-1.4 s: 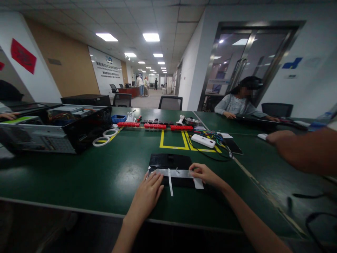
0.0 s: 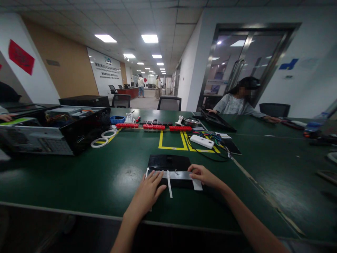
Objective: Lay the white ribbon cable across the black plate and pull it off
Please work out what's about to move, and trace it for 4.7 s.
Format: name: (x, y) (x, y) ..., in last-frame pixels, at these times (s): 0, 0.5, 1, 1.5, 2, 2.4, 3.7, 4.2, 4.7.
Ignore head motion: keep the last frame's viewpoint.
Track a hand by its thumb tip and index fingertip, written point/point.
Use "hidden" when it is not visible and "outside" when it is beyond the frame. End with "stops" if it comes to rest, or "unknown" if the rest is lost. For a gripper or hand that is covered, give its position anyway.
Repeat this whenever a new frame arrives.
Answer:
white ribbon cable: (168, 175) (168, 175) (180, 145) (242, 145) (227, 140) (212, 134) (170, 174) stops
left hand: (164, 186)/(164, 172) (133, 184)/(135, 178) (134, 185)/(136, 178) (141, 184)/(144, 178) (147, 184)/(149, 178) (146, 184)/(150, 178) (147, 181)/(152, 173) (171, 190)/(173, 178) (170, 190)/(172, 179)
right hand: (188, 176)/(189, 174) (189, 175)/(189, 173) (200, 160)/(202, 158) (241, 160)/(251, 159) (229, 150)/(237, 150) (225, 151)/(231, 151) (191, 175)/(191, 173) (188, 174)/(189, 173) (188, 175)/(189, 173)

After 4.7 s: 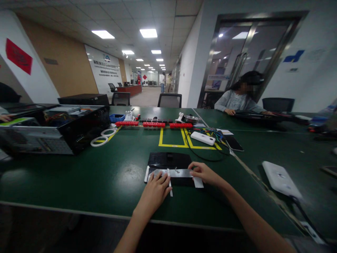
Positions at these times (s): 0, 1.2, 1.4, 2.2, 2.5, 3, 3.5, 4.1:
white ribbon cable: (169, 173) (169, 173) (169, 173) (204, 138) (216, 136) (226, 134) (242, 134) (193, 121)
left hand: (170, 188)/(173, 177) (169, 187)/(171, 177) (167, 187)/(169, 177) (140, 183)/(142, 172) (137, 183)/(139, 173) (138, 183)/(140, 173) stops
right hand: (189, 173)/(189, 171) (189, 173)/(190, 170) (189, 173)/(190, 171) (216, 153)/(221, 150) (225, 151)/(230, 148) (227, 145)/(233, 144) (241, 138)/(249, 136) (217, 140)/(219, 136)

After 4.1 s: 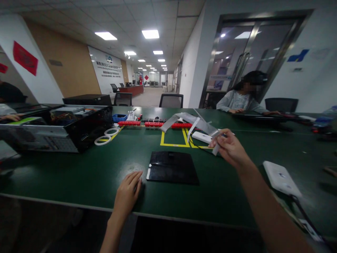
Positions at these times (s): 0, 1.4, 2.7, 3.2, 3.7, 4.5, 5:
white ribbon cable: (194, 120) (171, 166) (171, 171) (171, 171) (171, 170) (246, 140) (212, 137)
left hand: (141, 180)/(144, 172) (146, 179)/(149, 175) (175, 187)/(176, 174) (158, 178)/(161, 170) (147, 180)/(152, 175) stops
right hand: (217, 139)/(220, 135) (191, 168)/(191, 167) (190, 171)/(190, 169) (191, 171)/(190, 170) (192, 169)/(191, 168) (248, 152)/(256, 153) (224, 150)/(226, 150)

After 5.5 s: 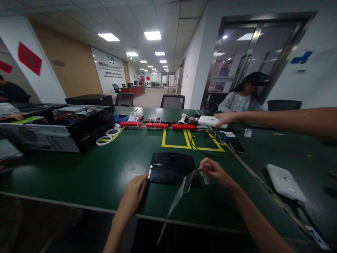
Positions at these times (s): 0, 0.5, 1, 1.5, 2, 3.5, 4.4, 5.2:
white ribbon cable: (184, 184) (171, 175) (172, 174) (172, 175) (172, 175) (172, 175) (197, 139) (237, 143)
left hand: (145, 182)/(150, 176) (142, 179)/(146, 172) (171, 187)/(174, 176) (173, 190)/(175, 179) (173, 189)/(176, 180) (144, 182)/(147, 177) (145, 183)/(147, 178) (146, 184)/(147, 178)
right hand: (201, 168)/(201, 168) (192, 175)/(192, 174) (192, 174)/(192, 173) (192, 175)/(191, 173) (192, 174)/(191, 173) (193, 174)/(193, 172) (214, 155)/(216, 154) (240, 153)/(244, 155)

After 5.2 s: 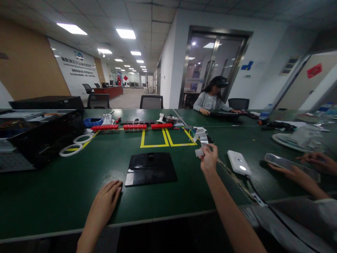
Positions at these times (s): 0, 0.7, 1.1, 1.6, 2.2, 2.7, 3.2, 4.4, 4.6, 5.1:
white ribbon cable: (202, 136) (192, 133) (188, 128) (195, 129) (199, 129) (195, 124) (194, 126) (157, 157) (155, 158) (142, 176)
black plate: (151, 169) (151, 169) (151, 169) (151, 169) (155, 168) (181, 168) (197, 171) (145, 178) stops
left hand: (121, 189)/(123, 183) (122, 190)/(123, 183) (136, 186)/(133, 171) (161, 179)/(155, 161) (164, 186)/(158, 160) (196, 183)/(182, 159) (216, 183)/(199, 161) (148, 197)/(144, 169) (132, 200)/(132, 183) (111, 214)/(105, 204)
right hand: (204, 145)/(208, 145) (200, 144)/(202, 145) (199, 144)/(202, 144) (203, 143)/(206, 143) (205, 143)/(209, 143) (209, 145)/(211, 142) (212, 147)/(213, 145) (180, 163)/(180, 161) (177, 165)/(176, 163) (164, 171)/(165, 169)

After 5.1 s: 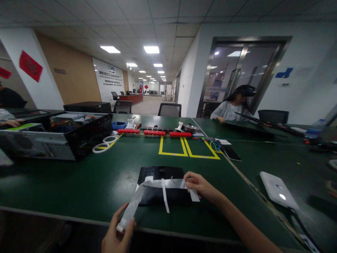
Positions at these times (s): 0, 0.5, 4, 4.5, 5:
white ribbon cable: (162, 183) (159, 186) (230, 180) (220, 193) (199, 193)
black plate: (163, 185) (163, 185) (223, 186) (221, 186) (197, 182)
left hand: (133, 214)/(127, 203) (137, 209)/(137, 197) (139, 193)/(142, 185) stops
right hand: (185, 183)/(185, 181) (181, 186)/(179, 185) (265, 182)/(256, 186) (242, 182)/(241, 187) (214, 179)/(213, 185)

